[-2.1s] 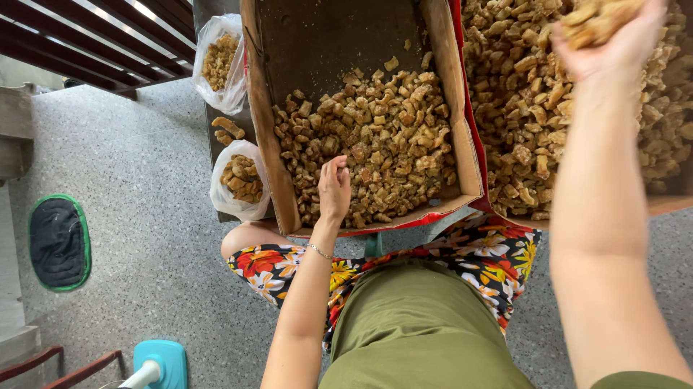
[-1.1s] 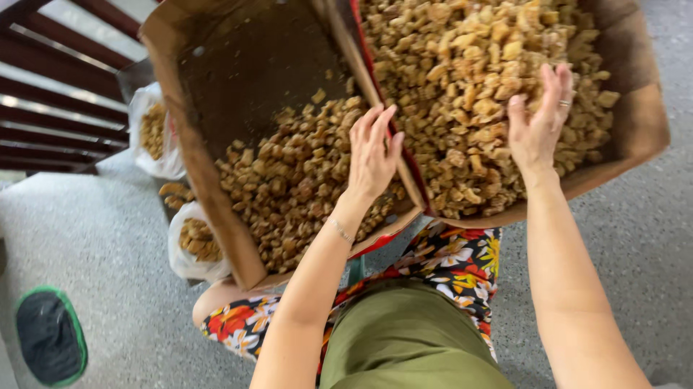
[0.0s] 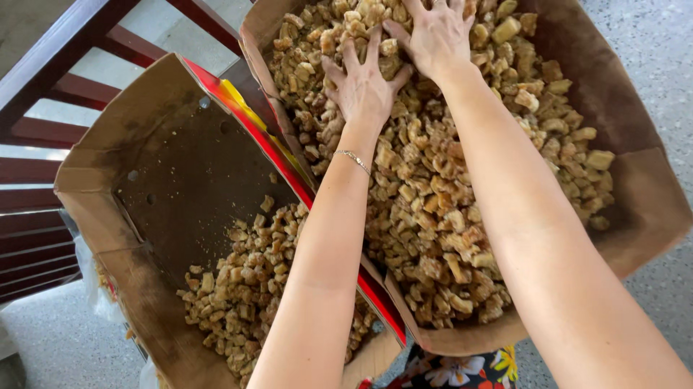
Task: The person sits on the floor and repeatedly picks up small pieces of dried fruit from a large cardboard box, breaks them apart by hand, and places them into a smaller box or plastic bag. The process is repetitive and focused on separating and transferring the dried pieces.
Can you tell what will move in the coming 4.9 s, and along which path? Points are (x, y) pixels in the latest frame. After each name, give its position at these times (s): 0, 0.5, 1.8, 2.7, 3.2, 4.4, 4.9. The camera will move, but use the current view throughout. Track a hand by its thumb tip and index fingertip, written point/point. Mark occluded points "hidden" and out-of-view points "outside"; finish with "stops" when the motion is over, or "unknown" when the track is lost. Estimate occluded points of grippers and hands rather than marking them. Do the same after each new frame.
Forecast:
large heap of dried fruit pieces: (433, 146) (451, 159) (428, 94) (582, 107) stops
handful of golden dried fruit chunks: hidden hidden hidden hidden (349, 130) (390, 152) (389, 149)
left hand: (409, 76)/(374, 26) (405, 64)/(354, 18) (428, 209)/(440, 167) (362, 138)/(347, 111) (360, 141)/(354, 127) (349, 146)/(356, 141) (359, 150)/(363, 142)

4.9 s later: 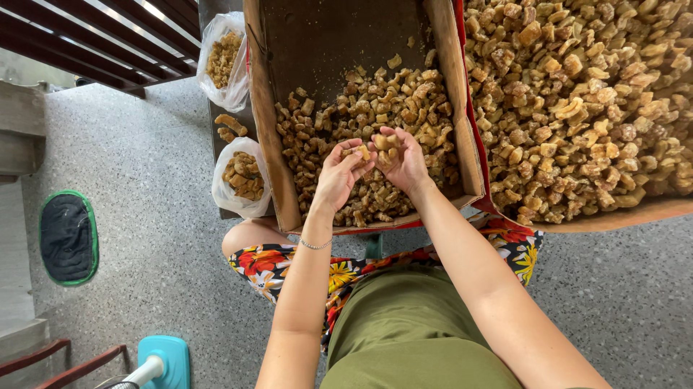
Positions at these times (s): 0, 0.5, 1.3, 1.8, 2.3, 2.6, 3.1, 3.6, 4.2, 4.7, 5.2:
handful of golden dried fruit chunks: (387, 149) (373, 164) (385, 150) (394, 150) (403, 143) (396, 142) (385, 155) (386, 151) (394, 144) (389, 142) (374, 161)
small dried fruit chunk: hidden hidden hidden hidden hidden hidden hidden hidden hidden (339, 168) (360, 152)
left hand: (356, 151)/(360, 142) (357, 147)/(363, 143) (373, 151)/(371, 138) (378, 136)/(380, 117) (377, 166)/(366, 143) (341, 166)/(334, 156) (373, 139)/(382, 133) (356, 130)/(361, 119) (358, 153)/(354, 135) (333, 165)/(336, 151) (354, 154)/(359, 145)
right hand: (401, 130)/(384, 128) (371, 144)/(361, 143) (395, 130)/(384, 128) (412, 125)/(379, 127) (432, 122)/(406, 118) (427, 123)/(398, 118) (415, 122)/(377, 124) (409, 121)/(376, 122) (404, 124)/(395, 118) (413, 119)/(391, 117) (385, 130)/(359, 138)

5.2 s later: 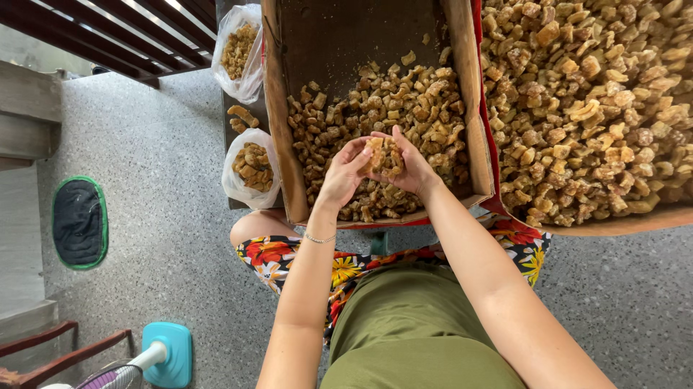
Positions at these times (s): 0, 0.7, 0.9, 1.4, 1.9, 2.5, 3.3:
handful of golden dried fruit chunks: (386, 157) (390, 155) (390, 155) (401, 147) (399, 143) stops
left hand: (366, 149)/(372, 140) (382, 144)/(376, 141) (379, 139)/(372, 139) (392, 147)/(399, 121) (380, 144)/(383, 120) (356, 180)/(334, 162) (338, 167)/(339, 159)
right hand: (398, 126)/(372, 134) (394, 128)/(381, 136) (398, 127)/(385, 138) (416, 122)/(395, 124) (420, 121)/(394, 120) stops

